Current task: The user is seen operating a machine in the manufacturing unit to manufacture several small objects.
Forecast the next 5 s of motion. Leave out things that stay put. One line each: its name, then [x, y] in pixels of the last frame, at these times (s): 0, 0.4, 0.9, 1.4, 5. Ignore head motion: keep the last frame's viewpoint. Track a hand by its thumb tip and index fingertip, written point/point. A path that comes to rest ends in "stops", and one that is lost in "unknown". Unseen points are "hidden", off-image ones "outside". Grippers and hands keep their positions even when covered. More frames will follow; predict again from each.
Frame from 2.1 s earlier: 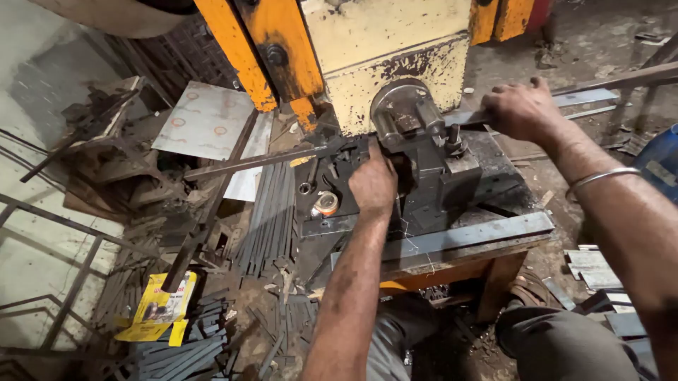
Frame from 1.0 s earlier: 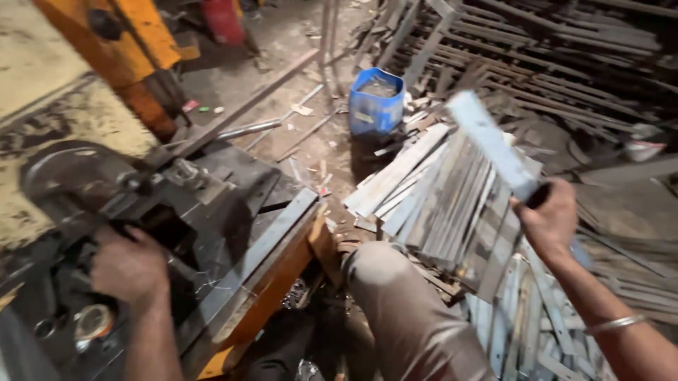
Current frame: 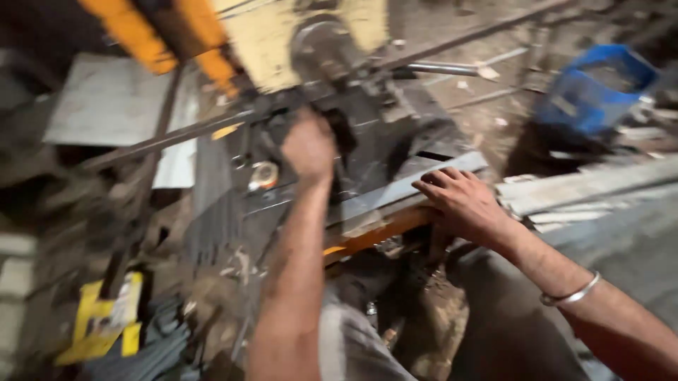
flat grey metal strip: [403, 188] [390, 196] [382, 197] [386, 205] hidden
right hand: [425, 217]/[416, 184] [401, 218]/[393, 188] [398, 200]/[386, 184] [420, 207]/[414, 198] [405, 273]/[401, 277]

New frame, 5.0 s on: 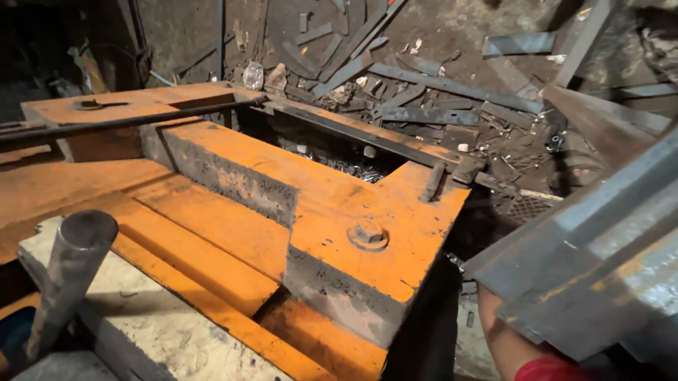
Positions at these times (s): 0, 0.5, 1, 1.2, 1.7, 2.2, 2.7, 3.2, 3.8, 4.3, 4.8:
right hand: [446, 298]/[447, 300] [442, 290]/[443, 292] [434, 261]/[434, 262] [441, 268]/[441, 268] [456, 359]/[470, 320] unknown

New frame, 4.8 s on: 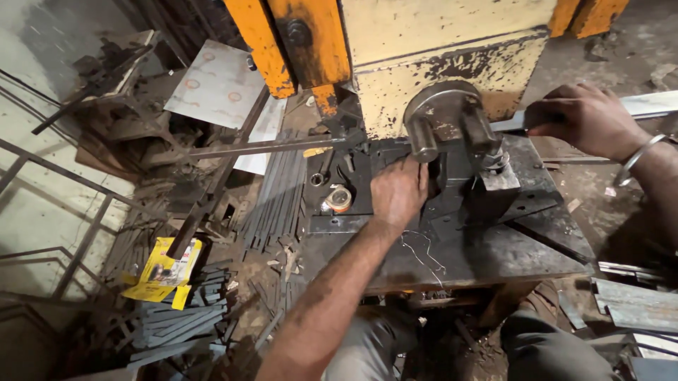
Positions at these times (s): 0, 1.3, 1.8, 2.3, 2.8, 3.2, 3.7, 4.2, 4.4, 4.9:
flat grey metal strip: [551, 116] [528, 117] [519, 119] [520, 119] [519, 120] [514, 117] [518, 115] [529, 113] [642, 141] outside
left hand: [426, 165]/[416, 165] [408, 166]/[388, 134] [410, 166]/[387, 136] [410, 166]/[387, 136] [410, 166]/[388, 136] [408, 161]/[385, 131] [408, 162]/[386, 133] [405, 161]/[390, 127] [407, 160]/[392, 126] [410, 160]/[402, 133]
right hand: [536, 136]/[537, 115] [515, 132]/[516, 111] [514, 134]/[514, 111] [511, 134]/[511, 113] [513, 133]/[511, 116] [515, 128]/[512, 107] [510, 133]/[509, 113] [524, 119]/[519, 110] [615, 141]/[617, 127] outside

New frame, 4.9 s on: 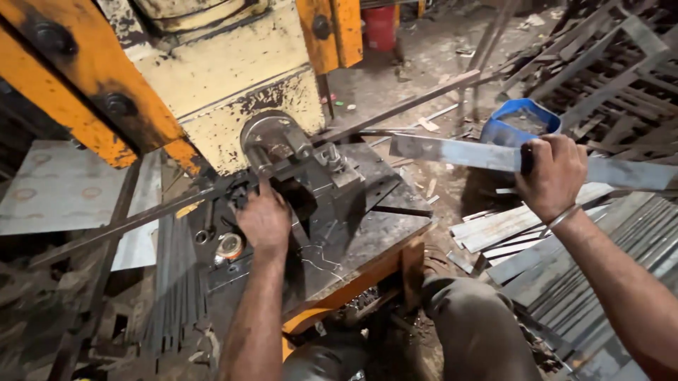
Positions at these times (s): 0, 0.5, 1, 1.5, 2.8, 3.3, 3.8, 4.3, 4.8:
flat grey metal strip: [535, 162] [525, 150] [447, 103] [410, 110] [343, 127] [346, 129] [345, 130] [344, 134] [339, 131]
right hand: [519, 163]/[530, 150] [525, 154]/[548, 143] [452, 84]/[449, 100] [414, 94]/[415, 99] [343, 136]/[352, 139] [355, 141]/[350, 122] [353, 144]/[350, 127] [349, 148]/[346, 132] [348, 141]/[345, 126]

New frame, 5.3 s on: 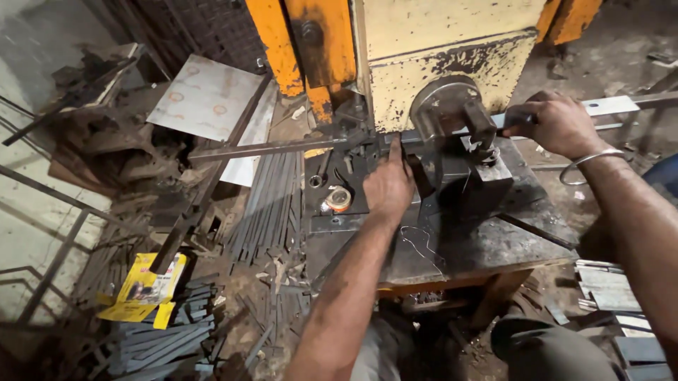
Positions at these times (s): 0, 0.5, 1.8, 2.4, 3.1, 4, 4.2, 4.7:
flat grey metal strip: [506, 121] [505, 120] outside outside hidden hidden hidden hidden
left hand: [404, 165]/[391, 134] [404, 163]/[391, 136] [410, 166]/[394, 134] [412, 157]/[396, 135] [406, 160]/[391, 137] outside outside [662, 336]/[653, 308]
right hand: [507, 135]/[509, 119] [507, 135]/[512, 112] outside outside outside outside outside outside

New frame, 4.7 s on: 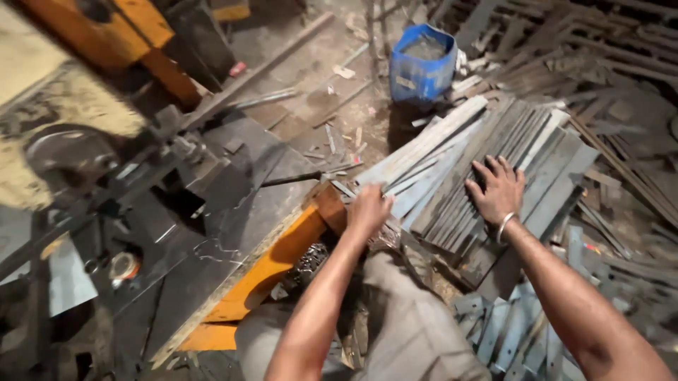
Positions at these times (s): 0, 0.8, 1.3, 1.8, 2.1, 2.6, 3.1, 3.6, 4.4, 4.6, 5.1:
flat grey metal strip: [426, 143] [431, 134] [413, 151] [237, 280] [220, 280] [215, 240] [226, 226] [217, 236] stops
flat grey metal strip: hidden hidden hidden hidden hidden hidden hidden [417, 158] [415, 163] [400, 191] [275, 268]
left hand: [392, 198]/[383, 183] [394, 176]/[378, 168] [367, 206]/[359, 213] [193, 328]/[203, 325] [169, 331]/[186, 324] [175, 295]/[162, 281] [166, 288]/[153, 279] [354, 224]/[350, 211] [370, 214]/[366, 207] [356, 232]/[355, 229] [186, 345]/[204, 334]
right hand: [467, 183]/[476, 162] [465, 178]/[473, 157] [466, 186]/[476, 168] [286, 247]/[265, 218] [276, 242]/[255, 222] [269, 205]/[256, 191] [283, 206]/[274, 184] [437, 193]/[451, 170] [436, 195]/[450, 174] [420, 197]/[424, 167] [339, 222]/[322, 196]

